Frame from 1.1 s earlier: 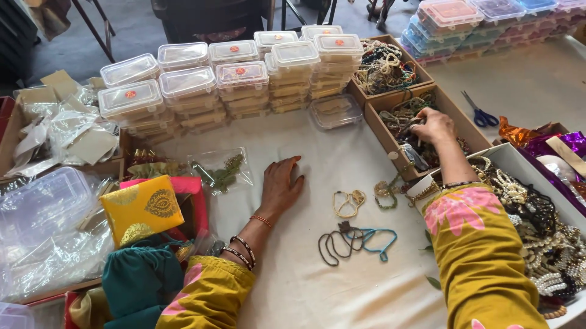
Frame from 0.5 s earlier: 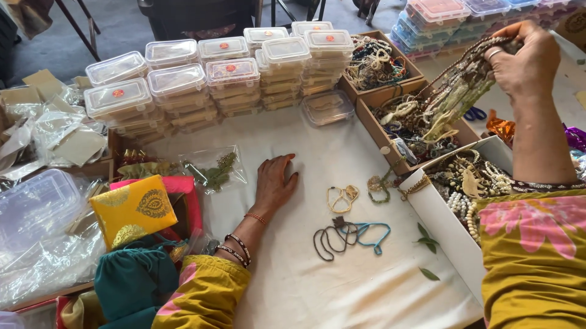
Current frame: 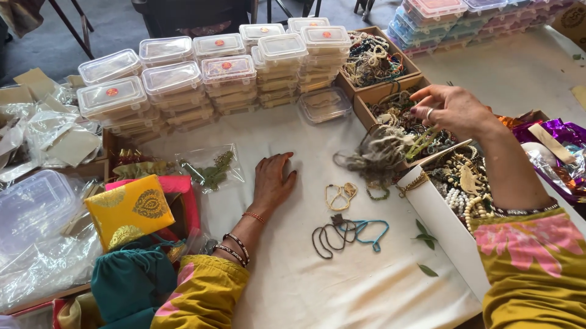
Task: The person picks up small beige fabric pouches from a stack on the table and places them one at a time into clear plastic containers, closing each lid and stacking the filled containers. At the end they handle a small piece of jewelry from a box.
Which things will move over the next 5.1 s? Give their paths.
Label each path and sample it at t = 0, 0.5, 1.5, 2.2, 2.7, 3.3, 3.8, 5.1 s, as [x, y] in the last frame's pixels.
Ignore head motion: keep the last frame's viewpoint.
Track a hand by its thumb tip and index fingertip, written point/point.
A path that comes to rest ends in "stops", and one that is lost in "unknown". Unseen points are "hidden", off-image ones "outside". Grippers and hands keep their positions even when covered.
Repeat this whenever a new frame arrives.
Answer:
tangled bunch of bead necklaces: [383, 154] [382, 152] [380, 156] [394, 175] stops
dark cord necklace with pendant: [332, 237] [332, 237] [332, 237] [332, 237] [332, 237] [332, 237] [315, 237] [336, 264]
left hand: [294, 174]/[291, 154] [294, 173]/[292, 154] [294, 174]/[292, 157] [292, 171]/[291, 155] [291, 181]/[288, 172] [296, 212]/[293, 197] [301, 213]/[298, 196] [306, 225]/[313, 232]
right hand: [415, 113]/[413, 99] [410, 148]/[398, 126] [417, 146]/[409, 127] [357, 274]/[350, 246] [349, 272]/[344, 247] [354, 202]/[350, 194] [311, 196]/[310, 192] [317, 200]/[319, 197]

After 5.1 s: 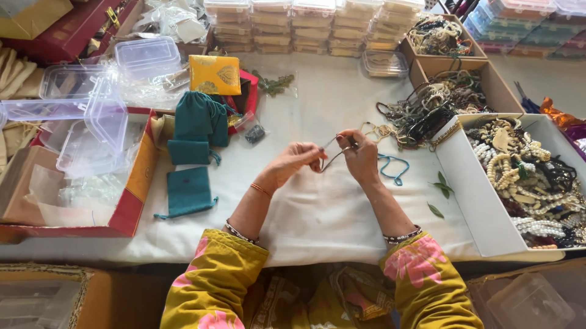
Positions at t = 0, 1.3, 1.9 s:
dark cord necklace with pendant: [335, 152] [315, 151] [326, 145]
left hand: [321, 151]/[326, 162] [315, 141]/[320, 147] [265, 138]/[263, 132]
right hand: [338, 137]/[340, 135] [325, 149]/[317, 146] [336, 137]/[333, 137]

